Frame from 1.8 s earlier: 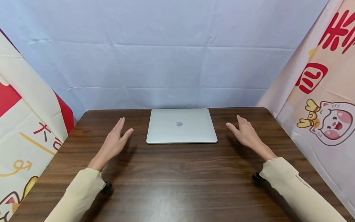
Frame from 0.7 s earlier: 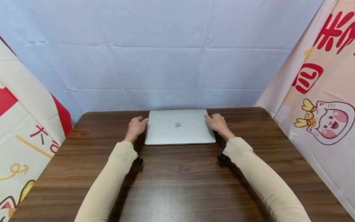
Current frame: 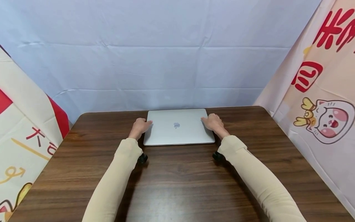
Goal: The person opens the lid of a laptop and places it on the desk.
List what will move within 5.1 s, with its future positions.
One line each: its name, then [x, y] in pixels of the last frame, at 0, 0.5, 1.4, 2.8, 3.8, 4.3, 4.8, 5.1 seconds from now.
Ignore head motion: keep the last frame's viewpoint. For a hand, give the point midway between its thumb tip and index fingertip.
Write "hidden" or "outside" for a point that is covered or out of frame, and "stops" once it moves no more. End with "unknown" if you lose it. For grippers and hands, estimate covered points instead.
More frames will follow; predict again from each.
silver laptop: [178, 127] [178, 127] [177, 128] [178, 144] [178, 163] [179, 168] stops
left hand: [154, 122] [153, 120] [150, 122] [147, 137] [144, 156] [145, 158] stops
right hand: [209, 121] [209, 121] [209, 121] [214, 137] [216, 152] [218, 156] [218, 158] [218, 160]

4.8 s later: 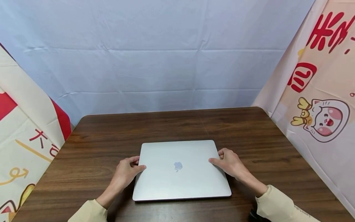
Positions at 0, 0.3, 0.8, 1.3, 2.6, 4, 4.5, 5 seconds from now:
left hand: [146, 162] [146, 162] [146, 163] [147, 163] [146, 166] [146, 171] [146, 174] [147, 175]
right hand: [218, 159] [218, 160] [217, 158] [216, 159] [217, 163] [206, 168] [198, 176] [188, 184]

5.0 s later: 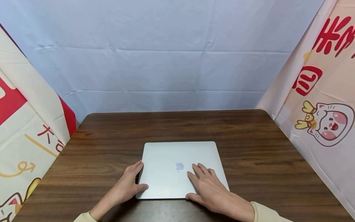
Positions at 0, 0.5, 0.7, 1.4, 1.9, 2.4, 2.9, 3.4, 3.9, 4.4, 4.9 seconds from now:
left hand: [150, 174] [151, 175] [151, 175] [150, 173] [143, 168] [145, 168] [148, 171] stops
right hand: [191, 184] [186, 188] [185, 190] [189, 193] [190, 190] [189, 185] [189, 181] [188, 178] [188, 174] [188, 169] [189, 157]

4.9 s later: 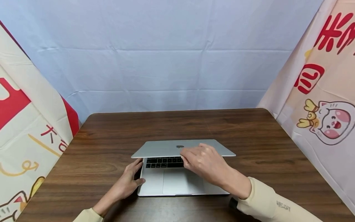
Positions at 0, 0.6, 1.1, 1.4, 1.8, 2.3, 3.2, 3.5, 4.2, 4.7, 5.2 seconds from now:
silver laptop: [183, 167] [183, 167] [182, 167] [182, 167] [182, 167] [182, 165] [183, 160] [183, 158] [182, 155] stops
right hand: [189, 156] [187, 148] [188, 143] [188, 142] [188, 139] [187, 135] [186, 126] [185, 122] [185, 116] [184, 113] [185, 110]

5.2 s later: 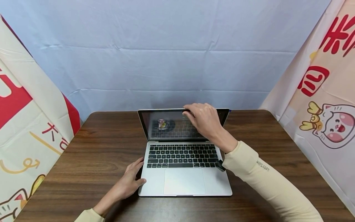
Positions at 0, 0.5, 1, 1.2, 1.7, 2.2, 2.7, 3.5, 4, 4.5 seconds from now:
right hand: [187, 111] [187, 107] [187, 105] [187, 103] [188, 100] [188, 98] [188, 97] [193, 95] [195, 95] [199, 94]

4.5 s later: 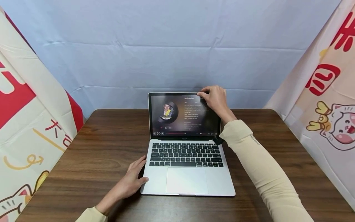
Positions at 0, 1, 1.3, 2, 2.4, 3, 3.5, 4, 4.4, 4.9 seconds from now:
right hand: [203, 93] [217, 92] [217, 92] [220, 93] [220, 93] [220, 94] [221, 93] [223, 92] stops

